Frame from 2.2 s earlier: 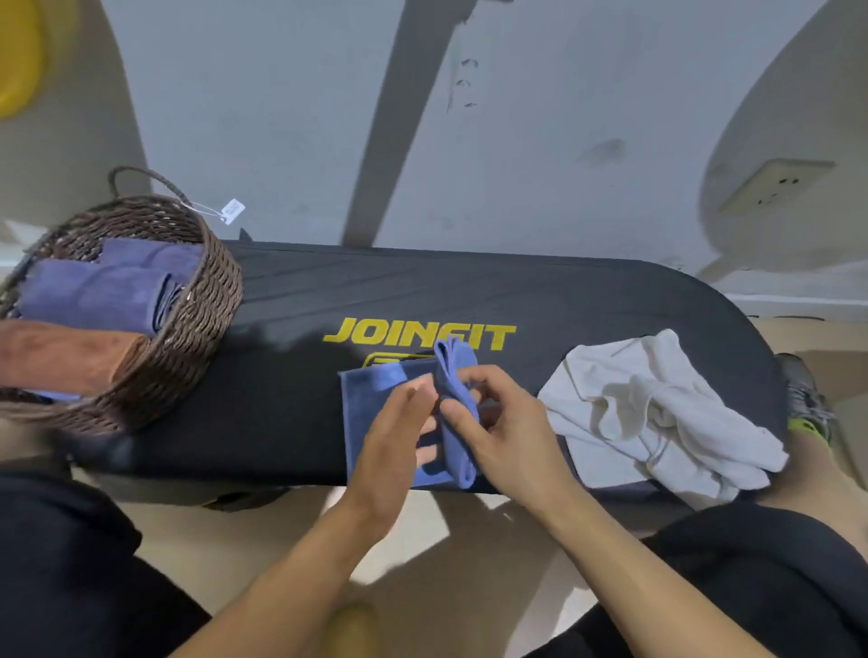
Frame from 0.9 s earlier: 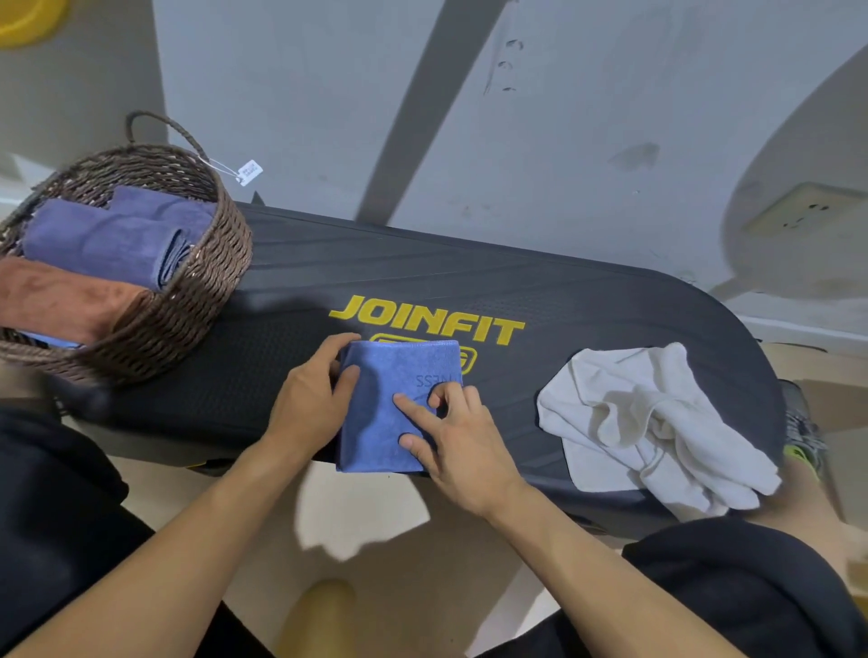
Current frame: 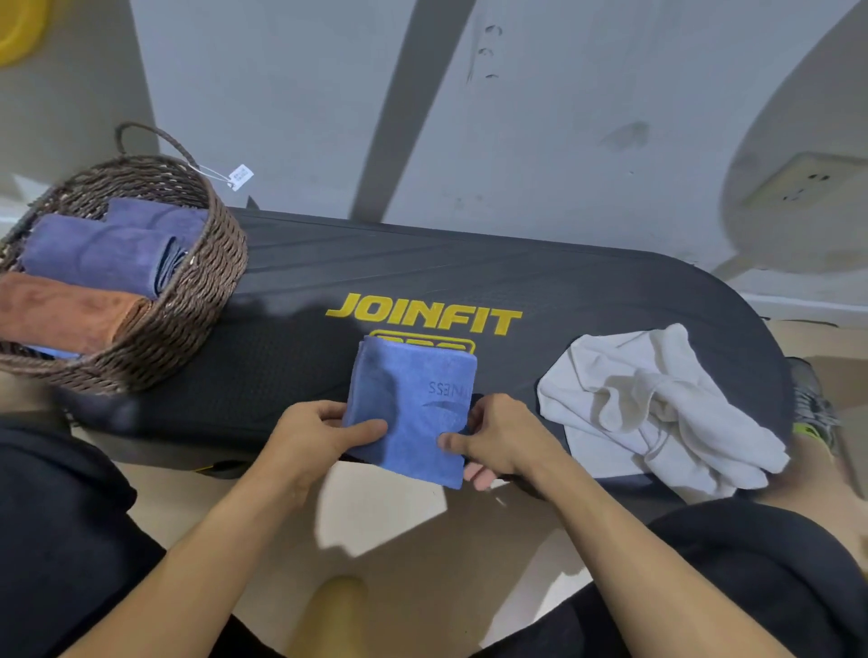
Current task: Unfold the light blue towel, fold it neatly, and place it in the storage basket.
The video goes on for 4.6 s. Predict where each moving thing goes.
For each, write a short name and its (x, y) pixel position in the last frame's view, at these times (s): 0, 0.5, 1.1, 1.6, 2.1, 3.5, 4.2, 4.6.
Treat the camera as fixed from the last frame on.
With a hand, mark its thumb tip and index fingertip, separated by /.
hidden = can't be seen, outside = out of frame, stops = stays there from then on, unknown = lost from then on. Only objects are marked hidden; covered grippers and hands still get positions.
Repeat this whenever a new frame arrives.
light blue towel: (411, 407) (430, 418) (455, 391) (457, 376) (452, 388) (440, 379) (473, 362) (405, 372)
left hand: (386, 429)/(368, 416) (408, 399)/(409, 372) (390, 399)/(366, 363) (422, 460)/(433, 404) (420, 405)/(411, 392) (405, 347)/(380, 396) (471, 327)/(460, 308) (344, 311)/(359, 314)
right hand: (441, 441)/(459, 442) (457, 424)/(463, 339) (504, 353)/(516, 349) (447, 477)/(442, 395) (482, 424)/(473, 413) (500, 355)/(509, 377) (524, 392)/(530, 363) (297, 385)/(316, 318)

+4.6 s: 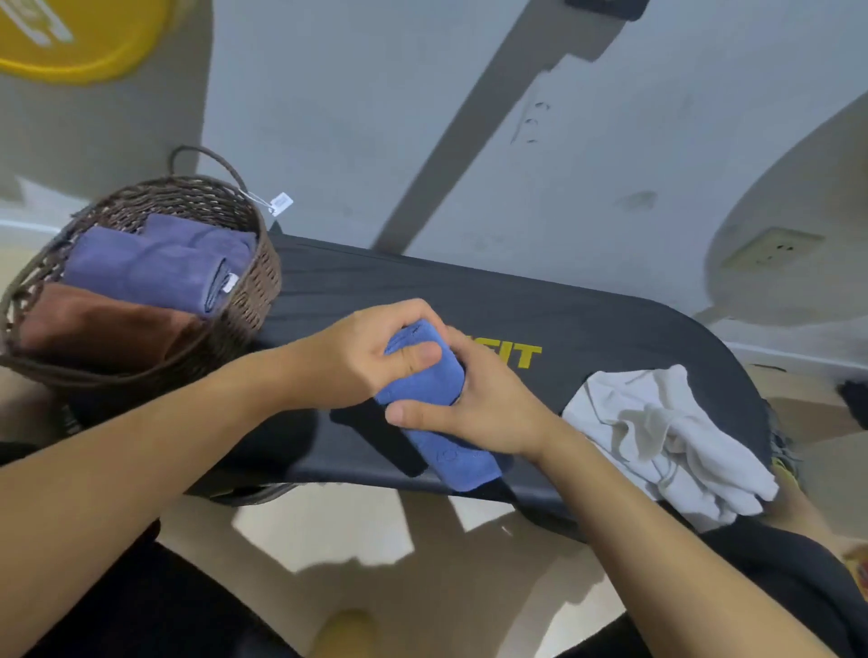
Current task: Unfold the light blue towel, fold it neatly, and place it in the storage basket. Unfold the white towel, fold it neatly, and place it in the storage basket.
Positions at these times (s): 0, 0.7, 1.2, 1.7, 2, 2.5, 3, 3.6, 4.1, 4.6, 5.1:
light blue towel: (434, 400) (206, 180) (215, 211) (219, 229) (206, 231) (226, 227) (188, 225) stops
white towel: (667, 441) (667, 441) (667, 441) (667, 441) (667, 441) (667, 441) (667, 441) (661, 440) (580, 417) (477, 405) (506, 429)
left hand: (438, 344)/(445, 346) (99, 151)/(98, 152) (146, 268)/(153, 250) (163, 244)/(159, 199) (170, 246)/(167, 206) (176, 220)/(174, 191) (454, 357)/(452, 376) (627, 434)/(606, 385) (552, 394)/(553, 381) (432, 400)/(426, 399) (566, 455)/(548, 376)
right hand: (388, 410)/(398, 347) (163, 164)/(202, 184) (202, 207)/(190, 207) (187, 228)/(210, 225) (179, 248)/(187, 219) (210, 247)/(212, 223) (537, 365)/(534, 368) (635, 420)/(632, 411) (571, 409)/(557, 389) (562, 459)/(558, 423) (570, 434)/(573, 421)

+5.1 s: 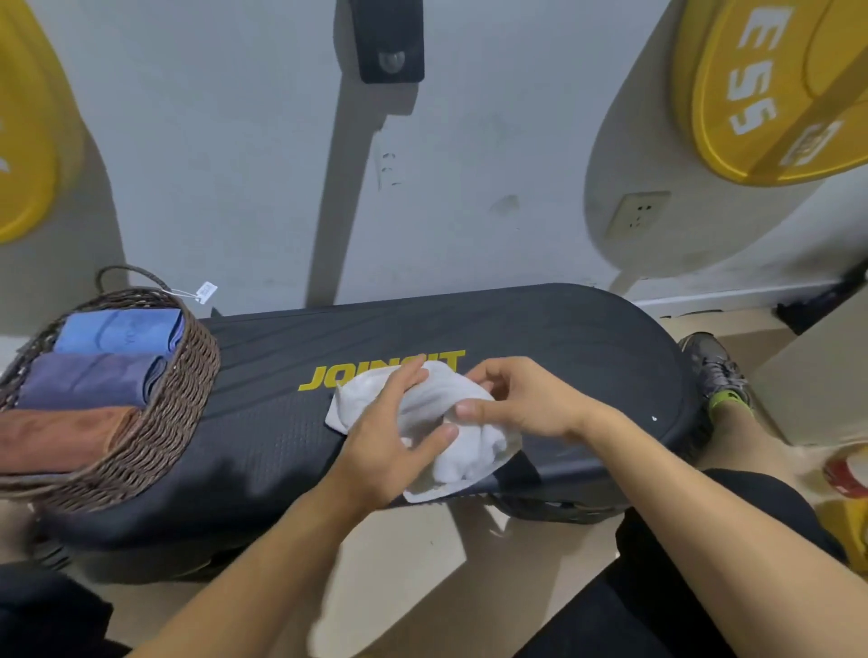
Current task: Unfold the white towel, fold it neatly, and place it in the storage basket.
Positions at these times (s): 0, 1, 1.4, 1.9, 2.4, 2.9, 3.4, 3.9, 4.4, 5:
white towel: (437, 427) (401, 419) (388, 385) (385, 380) (402, 372) (413, 369) (404, 395) (400, 390) (383, 374) (385, 393)
left hand: (454, 427)/(429, 366) (337, 397)/(281, 397) (286, 343)/(236, 352) (257, 335)/(205, 349) (231, 382)/(172, 382) (233, 346)/(232, 363) (320, 381)/(301, 368) (430, 288)/(413, 311) (333, 271)/(327, 287) (346, 428)/(325, 432)
right hand: (455, 409)/(465, 399) (483, 344)/(488, 352) (519, 338)/(523, 344) (534, 334)/(532, 330) (551, 264)/(553, 291) (576, 270)/(572, 301) (493, 286)/(481, 293) (446, 353)/(450, 338) (487, 304)/(495, 309) (405, 414)/(427, 397)

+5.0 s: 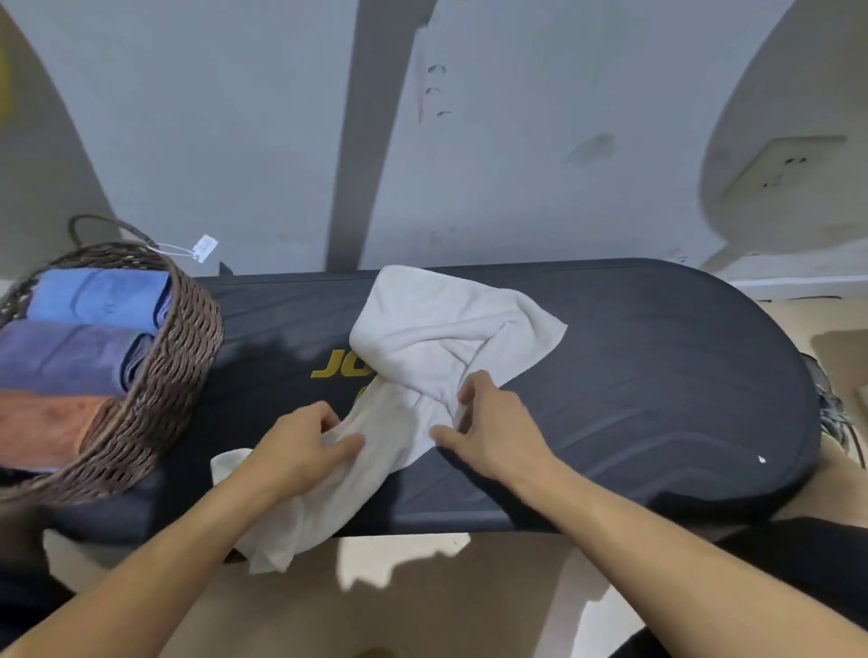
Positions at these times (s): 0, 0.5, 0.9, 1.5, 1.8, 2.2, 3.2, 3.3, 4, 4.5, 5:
white towel: (414, 380) (444, 405) (436, 437) (414, 467) (415, 489) (419, 495) (449, 400) (450, 396) (452, 397) (452, 394) (457, 388)
left hand: (363, 436)/(339, 438) (353, 466)/(334, 479) (370, 493)/(363, 469) outside/(373, 553) (383, 642)/(387, 567) (336, 533)/(315, 551) (360, 272)/(355, 299) (368, 273)/(361, 296) (392, 275)/(396, 274) (381, 268)/(382, 273) (387, 256)/(371, 273)
right hand: (436, 428)/(465, 406) (567, 424)/(569, 409) (447, 502)/(477, 487) (374, 575)/(376, 560) (362, 587)/(379, 565) outside/(399, 652) (568, 330)/(566, 352) (564, 324)/(563, 337) (528, 324)/(547, 310) (560, 284)/(570, 286) (563, 274)/(576, 269)

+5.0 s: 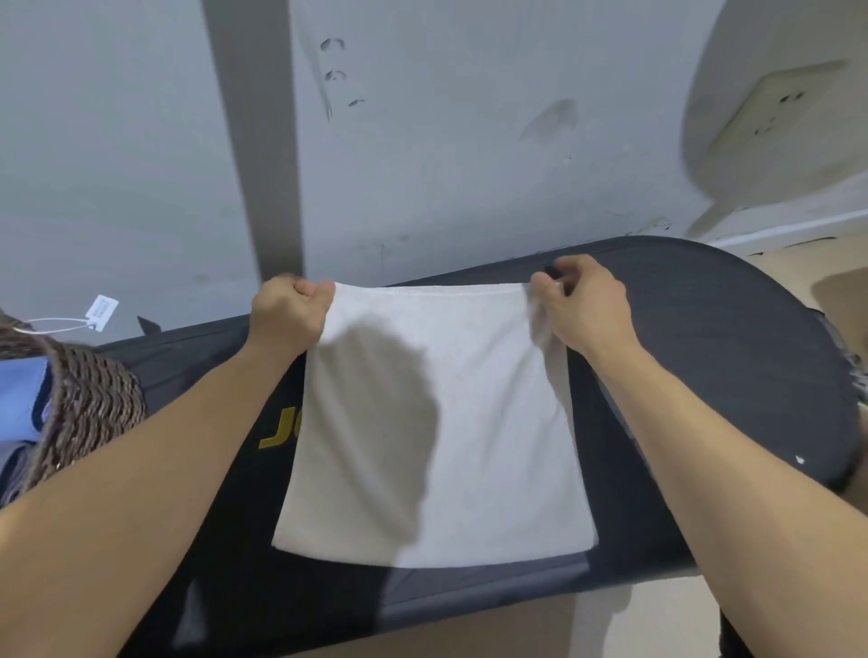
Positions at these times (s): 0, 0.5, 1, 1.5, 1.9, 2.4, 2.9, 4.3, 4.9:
white towel: (437, 427) (439, 430) (416, 457) (430, 500) (431, 485) (433, 482) (426, 460) (417, 538) (432, 508)
left hand: (329, 283)/(314, 305) (301, 542)/(282, 537) (275, 547)/(268, 583) (276, 536)/(248, 550) (310, 361)/(313, 348) (307, 348)/(307, 365) (289, 346)/(293, 342) (322, 601)/(321, 630) (288, 518)/(311, 493)
right hand: (539, 274)/(554, 263) (552, 373)/(588, 348) (567, 548)/(588, 554) (592, 538)/(617, 560) (520, 340)/(520, 327) (513, 326)/(528, 316) (493, 305)/(514, 310) (529, 548)/(548, 560) (554, 518)/(545, 504)

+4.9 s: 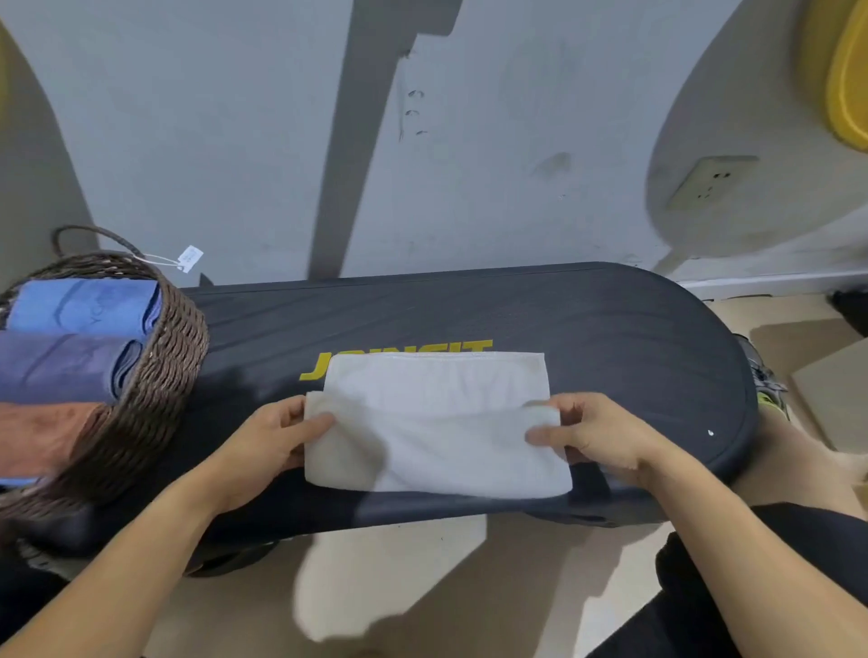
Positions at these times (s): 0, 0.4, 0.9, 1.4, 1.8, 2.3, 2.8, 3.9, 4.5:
white towel: (437, 425) (432, 410) (435, 403) (434, 410) (445, 420) (423, 417) (451, 411) (378, 418) (393, 416)
left hand: (330, 416)/(344, 409) (326, 372)/(327, 379) (338, 357)/(323, 368) (328, 398)/(316, 383) (365, 393)/(360, 373) (472, 432)/(460, 392) (455, 426)/(438, 380) (347, 396)/(337, 369) (364, 442)/(330, 446)
right hand: (526, 439)/(520, 430) (535, 379)/(536, 387) (542, 369)/(544, 376) (530, 429)/(551, 403) (526, 428)/(557, 444) (509, 413)/(529, 401) (538, 386)/(542, 390) (380, 435)/(383, 398) (397, 434)/(452, 404)

